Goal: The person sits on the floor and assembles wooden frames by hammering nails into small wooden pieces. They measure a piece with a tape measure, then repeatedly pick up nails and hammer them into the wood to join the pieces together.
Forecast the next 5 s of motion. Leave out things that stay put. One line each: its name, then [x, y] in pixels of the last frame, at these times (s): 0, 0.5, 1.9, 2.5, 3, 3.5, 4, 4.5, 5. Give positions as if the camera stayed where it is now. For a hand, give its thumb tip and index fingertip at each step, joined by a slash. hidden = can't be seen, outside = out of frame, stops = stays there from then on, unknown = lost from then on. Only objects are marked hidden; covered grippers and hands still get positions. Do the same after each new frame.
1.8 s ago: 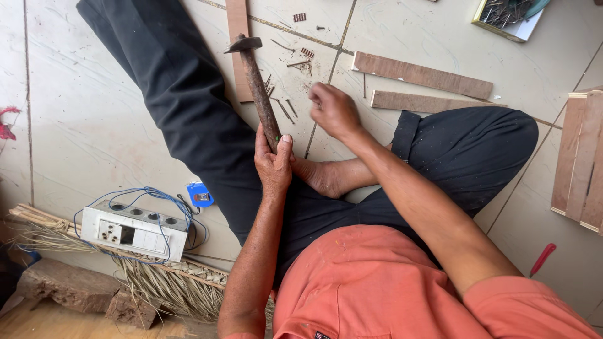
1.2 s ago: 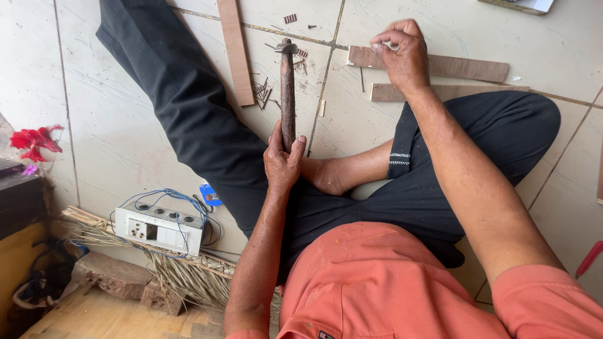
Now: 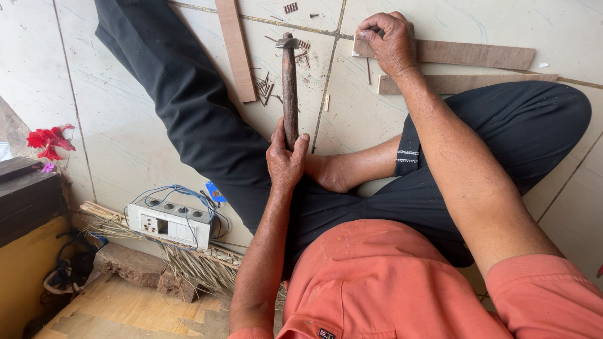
hammer with wooden handle: [290, 96] [292, 96] [334, 72] [340, 70] [338, 62] [306, 114] [229, 150] [235, 141] [233, 140]
left hand: [306, 135]/[284, 116] [306, 136]/[286, 116] [334, 116]/[319, 91] [338, 118]/[323, 92] [336, 115]/[321, 90] [308, 157]/[297, 135] [264, 184]/[239, 165] [269, 179]/[245, 158] [269, 180]/[245, 159]
right hand: [359, 32]/[361, 31] [356, 37]/[356, 35] [354, 39]/[354, 15] [381, 32]/outside [380, 31]/outside [370, 31]/[366, 1] [293, 76]/[288, 64] [276, 70]/[273, 62] [283, 66]/[285, 68]

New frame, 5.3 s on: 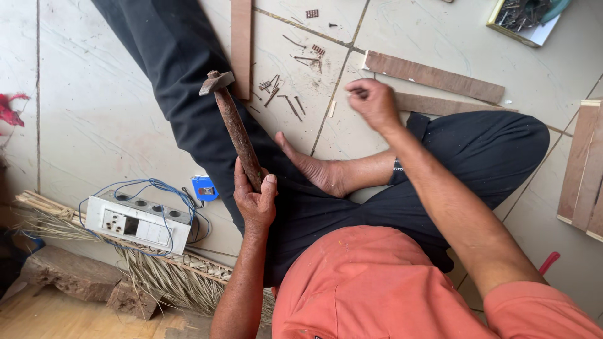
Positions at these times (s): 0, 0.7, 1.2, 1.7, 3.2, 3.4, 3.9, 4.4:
hammer with wooden handle: [237, 132] [303, 93] [316, 95] [317, 96] [338, 106] stops
left hand: [271, 175]/[242, 153] [315, 135]/[292, 112] [327, 139]/[304, 113] [327, 139]/[304, 114] [330, 143]/[320, 120] stops
right hand: [347, 95]/[344, 88] [366, 60]/[368, 57] [365, 63]/[366, 61] [363, 64]/[364, 62] [358, 69]/[359, 54] [364, 67]/[366, 45] [368, 66]/[368, 40] [369, 66]/[370, 39]

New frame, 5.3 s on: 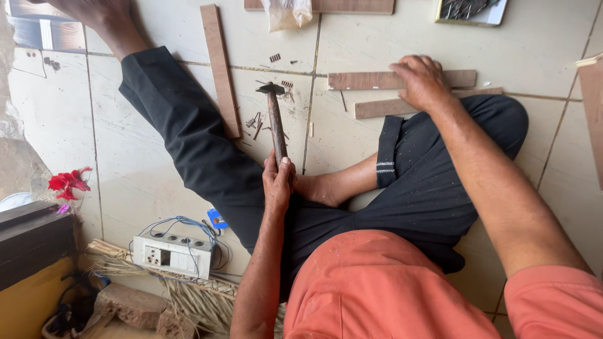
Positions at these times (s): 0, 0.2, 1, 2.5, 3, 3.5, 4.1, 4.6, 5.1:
hammer with wooden handle: [276, 126] [275, 125] [277, 127] [283, 119] [279, 120] [303, 121] [301, 121] [304, 121] [310, 125]
short plywood strip: [401, 80] [401, 78] [390, 48] [454, 48] [414, 79] [414, 75] [410, 75] [362, 103] [361, 107]
short plywood strip with chipped edge: [421, 104] [421, 104] [421, 104] [421, 104] [421, 104] [402, 62] [401, 63] [361, 94] [361, 101]
left hand: [287, 160]/[281, 145] [286, 155]/[280, 142] [287, 157]/[281, 142] [298, 149]/[285, 134] [295, 151]/[284, 135] [314, 156]/[296, 139] [314, 156]/[296, 138] [315, 156]/[298, 137] [318, 164]/[300, 144]
right hand: [400, 93]/[391, 66] [399, 83]/[384, 66] [399, 52]/[406, 27] [491, 25]/[513, 26] [408, 68]/[417, 49] [370, 98]/[367, 86] [371, 98]/[361, 65] [369, 123]/[382, 86] [341, 115]/[340, 100]

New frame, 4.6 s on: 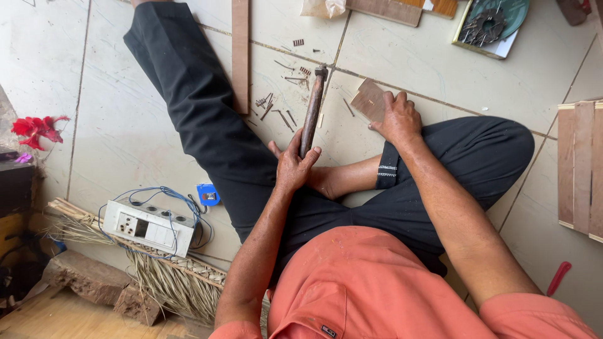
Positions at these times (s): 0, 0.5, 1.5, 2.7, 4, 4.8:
hammer with wooden handle: [313, 113] [319, 118] [290, 114] [294, 115] [300, 116] [328, 113]
left hand: [319, 149]/[303, 128] [320, 157]/[305, 135] [304, 153]/[285, 132] [306, 153]/[287, 133] [309, 154]/[290, 133] [326, 145]/[313, 127]
right hand: [370, 128]/[389, 96] [348, 115]/[350, 100] [324, 103]/[324, 103] [371, 86]/[371, 85] [370, 84]/[370, 82] [366, 88]/[373, 75]

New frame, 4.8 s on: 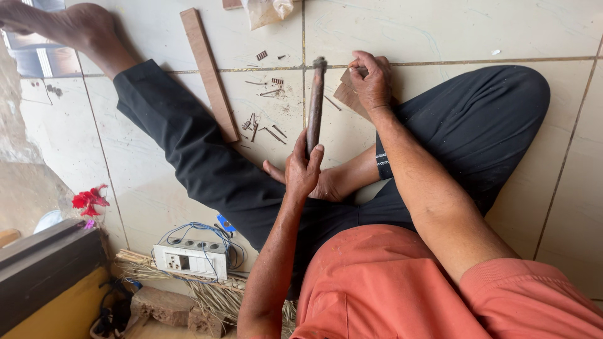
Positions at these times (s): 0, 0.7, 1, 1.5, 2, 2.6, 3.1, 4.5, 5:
hammer with wooden handle: [315, 111] [337, 98] [329, 97] [333, 96] [334, 97] [323, 99] [317, 128] [286, 145] [288, 145]
left hand: [320, 146]/[305, 129] [335, 136]/[321, 116] [330, 134]/[315, 116] [332, 137]/[317, 115] [331, 135]/[317, 116] [323, 139]/[310, 118] [317, 167]/[306, 147] [309, 178]/[287, 162] [310, 177]/[288, 160]
right hand: [351, 68]/[353, 53] [349, 70]/[352, 51] [354, 64]/[359, 42] [370, 66]/[369, 33] [369, 69]/[368, 36] [368, 68]/[369, 36] [363, 58]/[368, 32] [368, 84]/[363, 81] [367, 84]/[364, 78]

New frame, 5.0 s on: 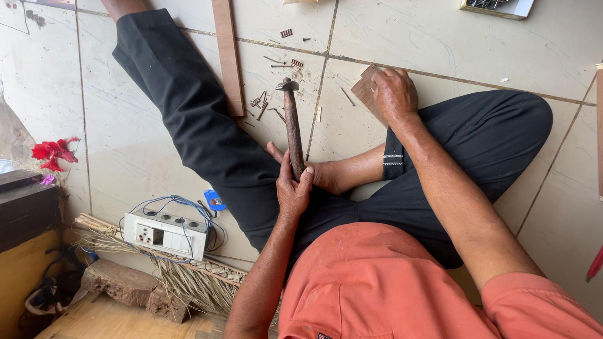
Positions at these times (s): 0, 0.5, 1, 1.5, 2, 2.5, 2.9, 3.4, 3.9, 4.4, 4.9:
hammer with wooden handle: [293, 132] [296, 130] [300, 130] [301, 131] [305, 130] [340, 112] [341, 108] [341, 108] [343, 108] [337, 110] [341, 103]
small nail: [376, 77] [372, 67] [372, 73] [372, 73] [368, 74] [364, 72] [364, 75] hidden hidden hidden hidden
left hand: [310, 168]/[289, 147] [314, 169]/[293, 148] [318, 170]/[297, 148] [318, 171]/[297, 148] [319, 169]/[299, 148] [337, 147]/[326, 129] [337, 145]/[326, 126] [336, 143]/[326, 125] stops
right hand: [378, 88]/[376, 81] [370, 71]/[372, 65] [371, 71]/[373, 68] [371, 71]/[372, 68] [368, 72]/[369, 72] [366, 75]/[368, 64] [365, 75]/[367, 63] [373, 73]/[378, 60] [376, 74]/[376, 73] stops

